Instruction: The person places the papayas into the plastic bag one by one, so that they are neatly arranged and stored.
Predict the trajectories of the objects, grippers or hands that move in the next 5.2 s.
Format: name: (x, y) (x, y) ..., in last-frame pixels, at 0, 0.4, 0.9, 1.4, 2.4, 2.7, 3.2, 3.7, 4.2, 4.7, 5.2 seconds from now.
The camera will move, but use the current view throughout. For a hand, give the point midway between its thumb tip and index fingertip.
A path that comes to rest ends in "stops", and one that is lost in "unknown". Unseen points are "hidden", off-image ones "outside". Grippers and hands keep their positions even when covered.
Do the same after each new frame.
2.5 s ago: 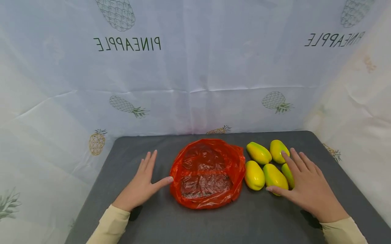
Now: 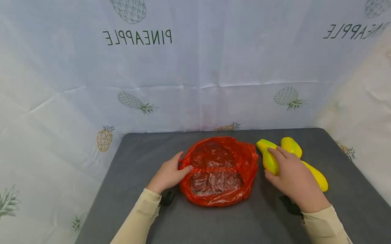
yellow papaya: (271, 161) (264, 152) (228, 152) (204, 158) (195, 160) (195, 160) (195, 160) (195, 161) (200, 160) stops
right hand: (268, 163) (261, 153) (226, 153) (200, 158) (191, 161) (191, 161) (191, 161) (191, 160) (200, 162) (240, 164) (281, 175)

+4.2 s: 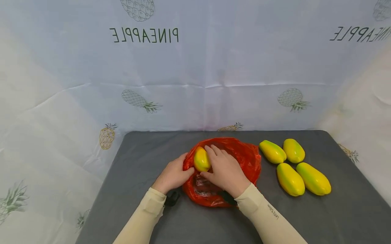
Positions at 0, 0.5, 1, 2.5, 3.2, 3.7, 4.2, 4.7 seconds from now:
yellow papaya: (291, 180) (291, 180) (291, 180) (288, 177) (288, 176) (288, 177) (289, 176) (288, 170)
right hand: (204, 162) (243, 165) (284, 176) (285, 180) (287, 180) (288, 181) (290, 181) (287, 174)

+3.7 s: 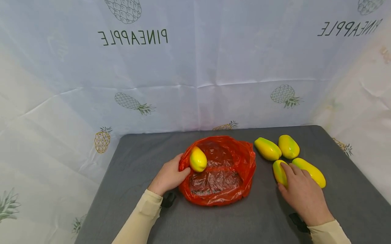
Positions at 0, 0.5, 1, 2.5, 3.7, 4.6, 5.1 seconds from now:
yellow papaya: (282, 174) (283, 173) (280, 166) (220, 164) (200, 180) (199, 183) (198, 183)
right hand: (282, 178) (284, 177) (280, 170) (219, 169) (198, 185) (197, 187) (196, 187)

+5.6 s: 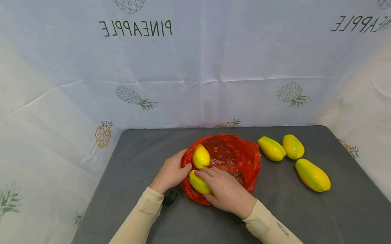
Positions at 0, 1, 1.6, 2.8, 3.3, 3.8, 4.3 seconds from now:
right hand: (198, 186) (199, 187) (199, 187) (301, 172) (310, 171) (312, 174) (315, 173)

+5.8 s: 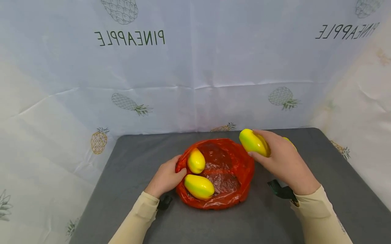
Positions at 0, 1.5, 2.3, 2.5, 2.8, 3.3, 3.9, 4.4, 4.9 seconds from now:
yellow papaya: (255, 143) (211, 154) (210, 153) (210, 153) (210, 153) (209, 154) (209, 154) (213, 156) (213, 156)
right hand: (253, 144) (208, 153) (208, 153) (208, 153) (208, 154) (208, 154) (208, 154) (212, 149) (260, 139)

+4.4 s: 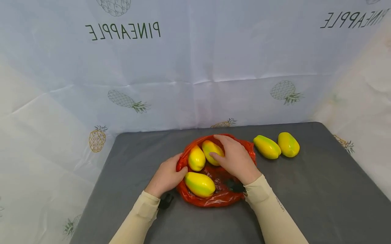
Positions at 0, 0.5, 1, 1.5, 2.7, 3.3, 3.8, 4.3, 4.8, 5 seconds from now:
yellow papaya: (288, 144) (288, 144) (290, 143) (290, 144) (289, 143) (293, 141) (294, 136) (280, 135) (270, 136) (265, 136)
right hand: (212, 146) (262, 135) (290, 137) (292, 139) (291, 140) (297, 138) (296, 133) (280, 132) (270, 135) (265, 136)

